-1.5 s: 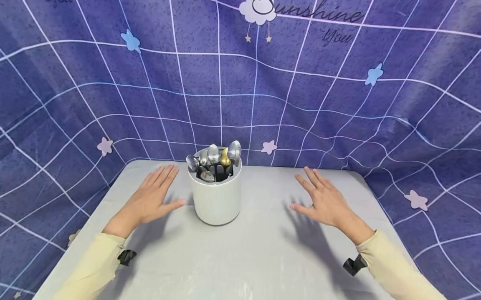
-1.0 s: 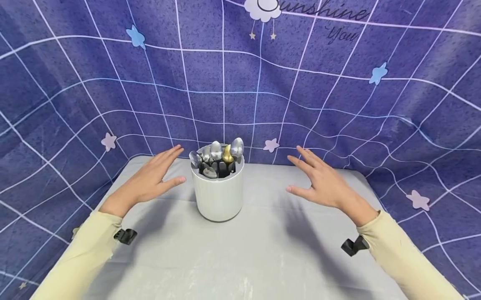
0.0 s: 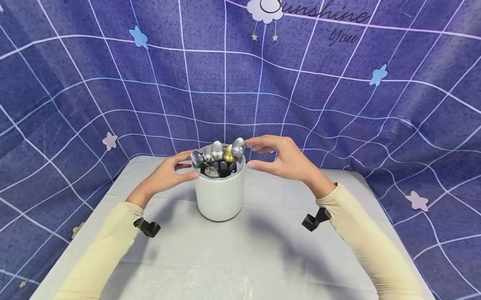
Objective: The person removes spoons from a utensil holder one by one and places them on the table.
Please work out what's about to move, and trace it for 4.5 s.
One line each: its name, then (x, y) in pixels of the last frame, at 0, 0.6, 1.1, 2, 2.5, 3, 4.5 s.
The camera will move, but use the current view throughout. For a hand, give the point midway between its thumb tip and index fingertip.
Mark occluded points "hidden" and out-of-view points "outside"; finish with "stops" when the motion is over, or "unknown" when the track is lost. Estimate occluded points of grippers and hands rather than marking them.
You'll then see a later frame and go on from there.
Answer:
small silver spoon: (211, 173) (211, 173) (211, 173) (210, 172) (210, 169) (210, 160) (223, 137)
right hand: (241, 155) (216, 165) (208, 174) (208, 173) (207, 168) (208, 159) (221, 122)

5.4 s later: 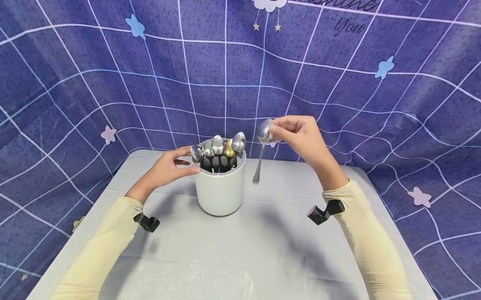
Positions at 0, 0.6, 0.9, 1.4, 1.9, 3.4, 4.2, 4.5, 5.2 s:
small silver spoon: (262, 150) (265, 167) (262, 175) (259, 183) (257, 189) (253, 196) stops
right hand: (264, 129) (266, 147) (263, 155) (258, 164) (256, 169) (252, 178) (254, 180) (259, 179) (258, 160)

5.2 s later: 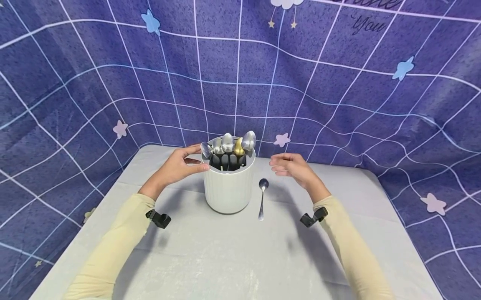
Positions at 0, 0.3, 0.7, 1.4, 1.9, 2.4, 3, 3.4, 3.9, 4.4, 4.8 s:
white-handled spoon: (249, 142) (249, 142) (249, 142) (248, 141) (248, 142) (248, 141) (246, 139) (243, 140) (246, 131) (264, 131) (272, 145)
right hand: (268, 160) (262, 147) (252, 140) (247, 141) (246, 141) (246, 140) (245, 134) (242, 128) (246, 112) (265, 109) (273, 124)

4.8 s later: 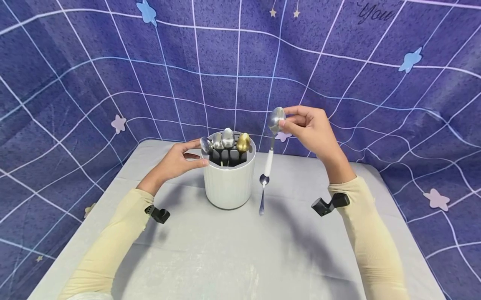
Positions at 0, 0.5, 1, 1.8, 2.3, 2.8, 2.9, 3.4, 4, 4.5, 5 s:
white-handled spoon: (273, 140) (278, 160) (277, 174) (278, 189) (277, 191) (275, 193) stops
right hand: (274, 119) (280, 138) (278, 152) (277, 168) (275, 173) (273, 176) (273, 176) (275, 178) (280, 178) (281, 165) (268, 144)

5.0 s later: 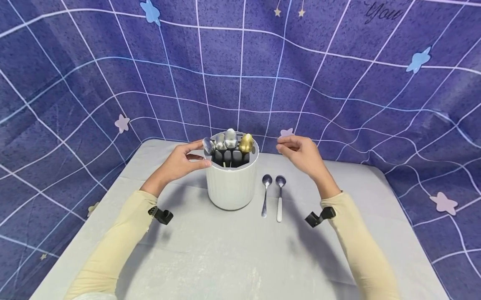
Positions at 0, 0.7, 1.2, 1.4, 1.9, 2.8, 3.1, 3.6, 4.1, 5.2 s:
gold spoon: (247, 144) (247, 144) (247, 144) (245, 144) (244, 145) (243, 145) (244, 142) (244, 136) (245, 127) (277, 131)
right hand: (271, 145) (249, 137) (244, 139) (243, 140) (242, 143) (241, 144) (242, 136) (244, 122) (245, 108) (281, 109)

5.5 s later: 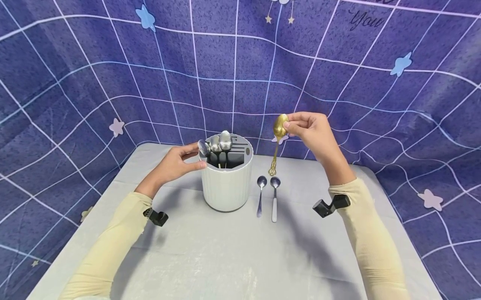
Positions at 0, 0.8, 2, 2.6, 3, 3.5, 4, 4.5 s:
gold spoon: (277, 143) (286, 166) (290, 190) (288, 192) (287, 195) stops
right hand: (279, 122) (285, 146) (287, 172) (284, 176) (283, 177) (283, 179) (285, 181) (293, 176)

